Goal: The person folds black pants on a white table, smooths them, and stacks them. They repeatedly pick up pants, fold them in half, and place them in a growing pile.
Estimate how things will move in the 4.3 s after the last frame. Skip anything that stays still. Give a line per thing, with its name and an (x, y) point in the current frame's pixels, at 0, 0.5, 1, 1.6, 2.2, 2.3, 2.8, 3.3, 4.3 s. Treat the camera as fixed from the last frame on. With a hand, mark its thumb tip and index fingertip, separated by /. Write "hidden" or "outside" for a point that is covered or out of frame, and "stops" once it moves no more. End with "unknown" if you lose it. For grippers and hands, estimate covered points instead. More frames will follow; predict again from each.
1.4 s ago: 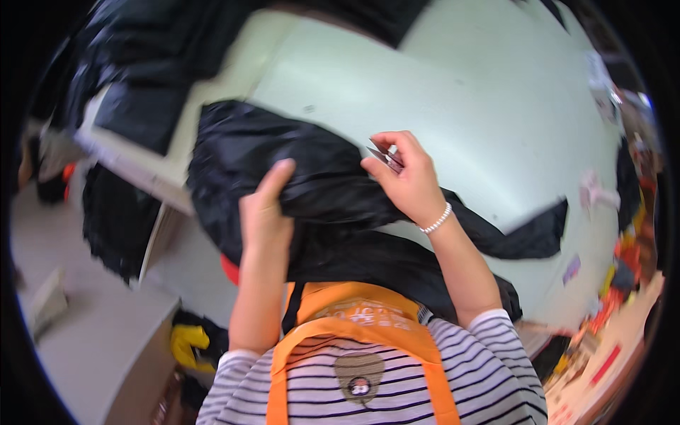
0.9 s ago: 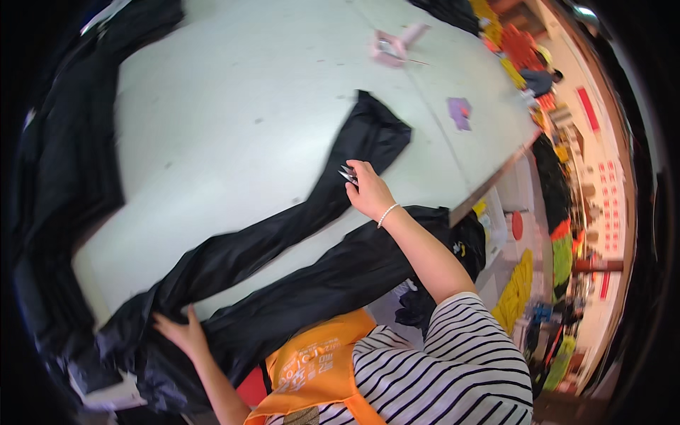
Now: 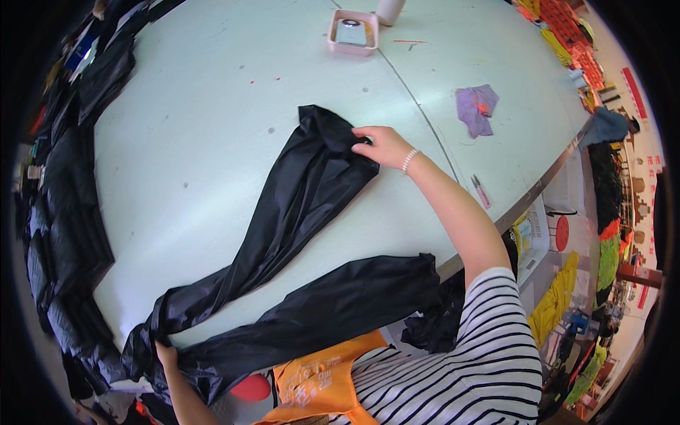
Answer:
black pants: (250, 266) (227, 254) (245, 247) (188, 296) (168, 318) (165, 329) (158, 323) (158, 333) (196, 279)
left hand: (167, 340)/(158, 331) (169, 346)/(162, 330) (167, 346)/(159, 326) (163, 344)/(148, 334) (178, 351)/(164, 343) (167, 363)/(155, 363) (175, 389)/(178, 389) (160, 378)/(171, 381) (155, 333)/(137, 328)
right hand: (361, 149)/(361, 137) (433, 117)/(430, 102) (416, 138)/(428, 146) (481, 109)/(478, 98) (176, 266)/(171, 263) (151, 303)/(148, 295) (116, 256)/(125, 248) (126, 300)/(133, 294) (314, 214)/(306, 200)

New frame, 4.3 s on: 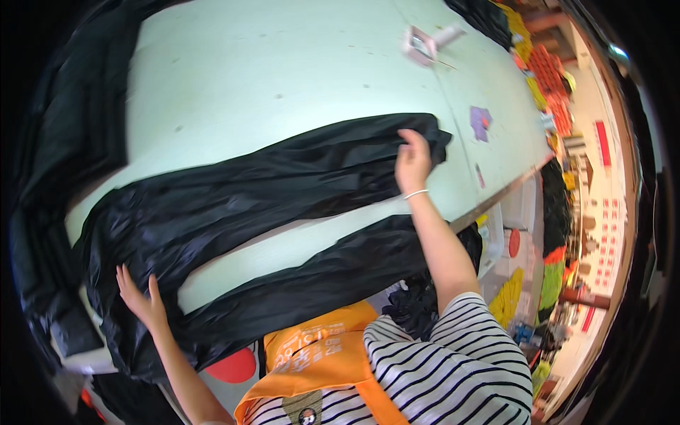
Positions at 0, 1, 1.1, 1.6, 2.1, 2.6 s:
black pants: (228, 207) (314, 167) (313, 159) (272, 197) (311, 179) (235, 217)
left hand: (151, 276)/(126, 266) (168, 300)/(156, 258) (168, 296)/(153, 258) (169, 299)/(150, 259) (175, 300)/(156, 264) (149, 359)/(159, 357)
right hand: (401, 150)/(399, 138) (501, 81)/(498, 86) (505, 91)/(501, 90) (456, 144)/(453, 143) (441, 103)/(445, 100) (451, 231)/(450, 229)

